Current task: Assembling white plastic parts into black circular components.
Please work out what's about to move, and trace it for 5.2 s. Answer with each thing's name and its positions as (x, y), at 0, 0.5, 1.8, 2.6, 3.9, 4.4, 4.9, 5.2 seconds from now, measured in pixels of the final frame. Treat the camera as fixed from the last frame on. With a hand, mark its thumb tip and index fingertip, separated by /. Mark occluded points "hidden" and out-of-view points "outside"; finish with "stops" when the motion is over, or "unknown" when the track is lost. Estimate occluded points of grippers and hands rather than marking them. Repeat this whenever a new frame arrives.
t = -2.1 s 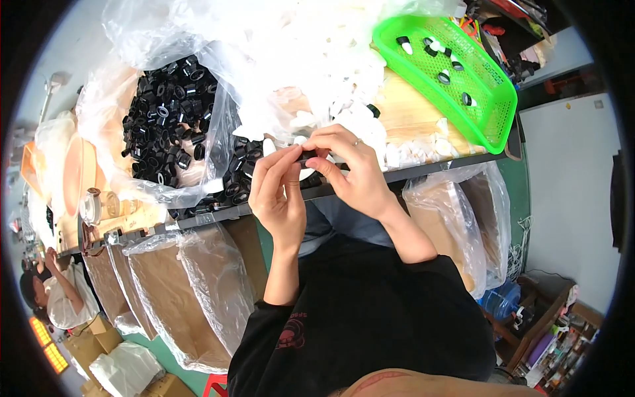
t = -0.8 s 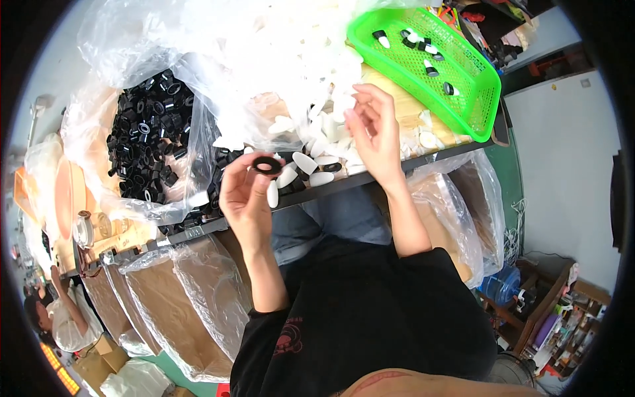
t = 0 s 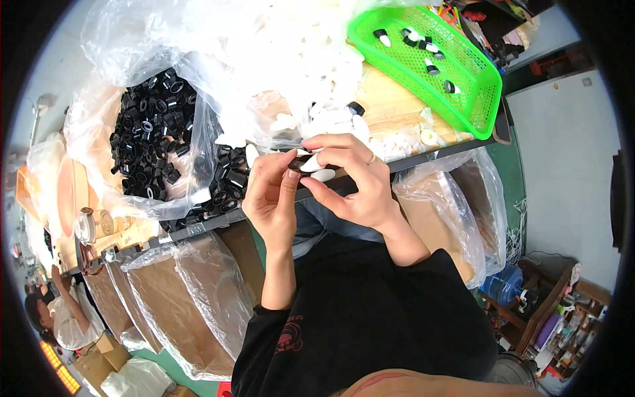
black oval ring: (300, 164) (308, 157) (316, 158) (310, 171) (301, 159) (308, 159) (306, 164) (286, 165)
white plastic tip: (311, 164) (298, 165) (304, 173) (295, 177) (300, 160) (308, 161) (296, 164) (290, 165)
left hand: (294, 170)/(292, 154) (291, 167)/(276, 153) (306, 176)/(304, 175) (302, 180)/(298, 169) (302, 169)/(290, 153) (310, 172)/(300, 154) (310, 175)/(301, 156) (294, 176)/(281, 158)
right hand: (313, 171)/(320, 162) (314, 172)/(320, 159) (323, 170)/(315, 157) (318, 185)/(320, 164) (364, 92)/(367, 90) (334, 162)/(332, 154) (330, 170)/(317, 165) (315, 141)/(302, 136)

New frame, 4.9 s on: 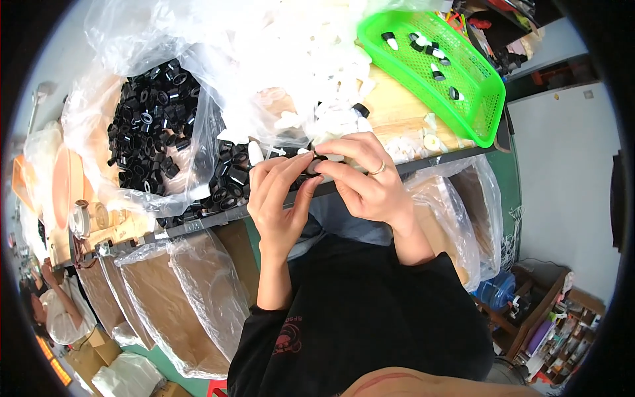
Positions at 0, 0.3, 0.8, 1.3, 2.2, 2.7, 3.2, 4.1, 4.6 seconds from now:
black oval ring: (315, 166) (294, 166) (275, 159) (281, 160) (437, 73) stops
white plastic tip: (301, 164) (294, 165) (276, 158) hidden hidden hidden hidden hidden hidden
black oval ring: hidden hidden hidden hidden hidden (241, 162) (303, 161) (311, 167) (310, 170)
white plastic tip: hidden hidden hidden hidden hidden hidden (322, 155) (316, 166) (311, 170)
left hand: (315, 176)/(307, 157) (298, 176)/(287, 157) (280, 166)/(270, 149) (281, 165)/(275, 150) (164, 167)/(160, 161) (244, 168)/(228, 149) (295, 169)/(292, 148) (301, 175)/(288, 154) (301, 176)/(290, 155)
right hand: (336, 172)/(324, 167) (322, 142)/(309, 136) (283, 101)/(273, 95) (290, 158)/(287, 149) (443, 93)/(453, 74) (377, 89)/(375, 81) (332, 157)/(343, 150) (309, 179)/(334, 156) (311, 182)/(322, 172)

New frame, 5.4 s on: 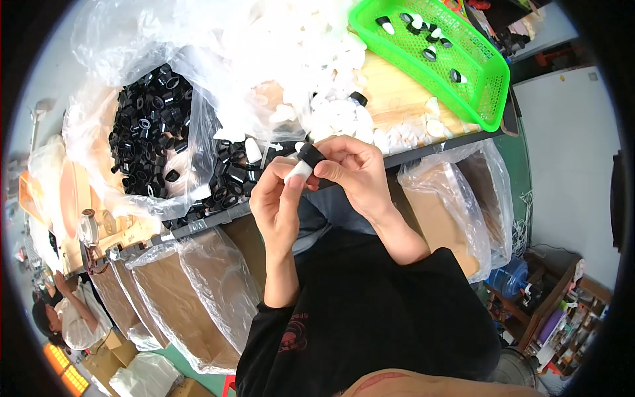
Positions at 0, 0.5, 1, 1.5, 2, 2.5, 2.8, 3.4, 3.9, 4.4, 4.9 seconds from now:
black oval ring: (312, 156) (305, 176) (302, 179) (306, 182) (306, 179) (311, 179) (273, 169) (287, 163) (300, 164) stops
white plastic tip: (299, 173) (292, 176) (293, 179) (294, 183) (295, 186) (281, 175) (273, 169) (287, 165) (299, 165) hidden hidden
left hand: (296, 173)/(305, 177) (300, 181)/(303, 168) (300, 183)/(299, 172) (302, 188)/(301, 180) (304, 188)/(302, 178) (303, 189)/(303, 172) (270, 177)/(271, 166) (285, 174)/(277, 150) (299, 174)/(289, 151) (308, 176)/(300, 157) (301, 175)/(293, 158)
right hand: (316, 171)/(314, 158) (305, 192)/(314, 172) (302, 193)/(307, 179) (303, 197)/(311, 181) (306, 196)/(312, 178) (309, 200)/(317, 180) (342, 117)/(344, 106) (362, 97)/(363, 94) (335, 159)/(336, 146) (316, 174)/(322, 166) (310, 176)/(307, 167)

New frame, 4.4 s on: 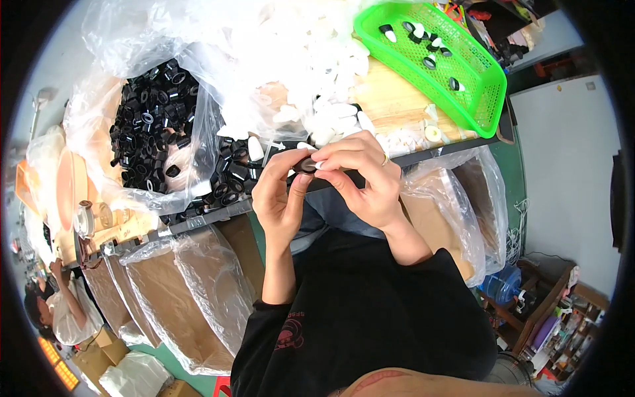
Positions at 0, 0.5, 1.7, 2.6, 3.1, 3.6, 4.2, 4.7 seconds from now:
black oval ring: (307, 166) (302, 162) (279, 154) (314, 156) (317, 150) (324, 149) (450, 57) (450, 57)
white plastic tip: hidden hidden hidden (295, 161) (299, 157) (307, 154) (441, 60) (441, 60)
left hand: (310, 174)/(303, 155) (303, 173)/(296, 155) (280, 160)/(272, 140) (284, 164)/(281, 156) (290, 164)/(286, 168) (246, 162)/(279, 161) (177, 174)/(169, 161) (223, 164)/(214, 169)
right hand: (320, 171)/(326, 163) (313, 173)/(311, 164) (297, 158)/(289, 150) (331, 151)/(311, 146) (324, 154)/(316, 137) (331, 149)/(320, 138) (438, 94)/(461, 77) (377, 102)/(373, 97)

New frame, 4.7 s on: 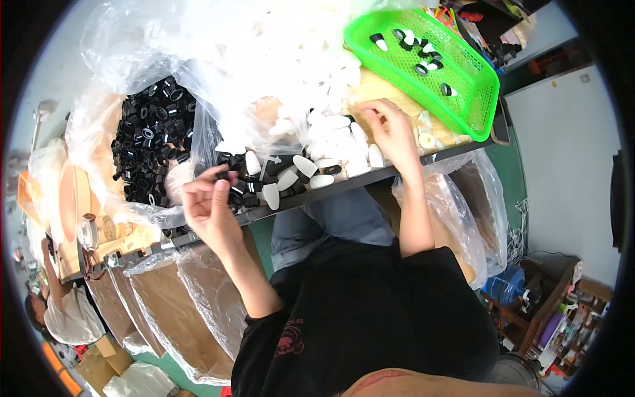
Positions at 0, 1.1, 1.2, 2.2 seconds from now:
black oval ring: (225, 178) (293, 173) (294, 173) (296, 167)
left hand: (219, 181)/(211, 187) (278, 179)/(278, 166) (278, 179)/(278, 166) (289, 176)/(284, 162)
right hand: (366, 113)/(363, 108) (309, 176)/(318, 168) stops

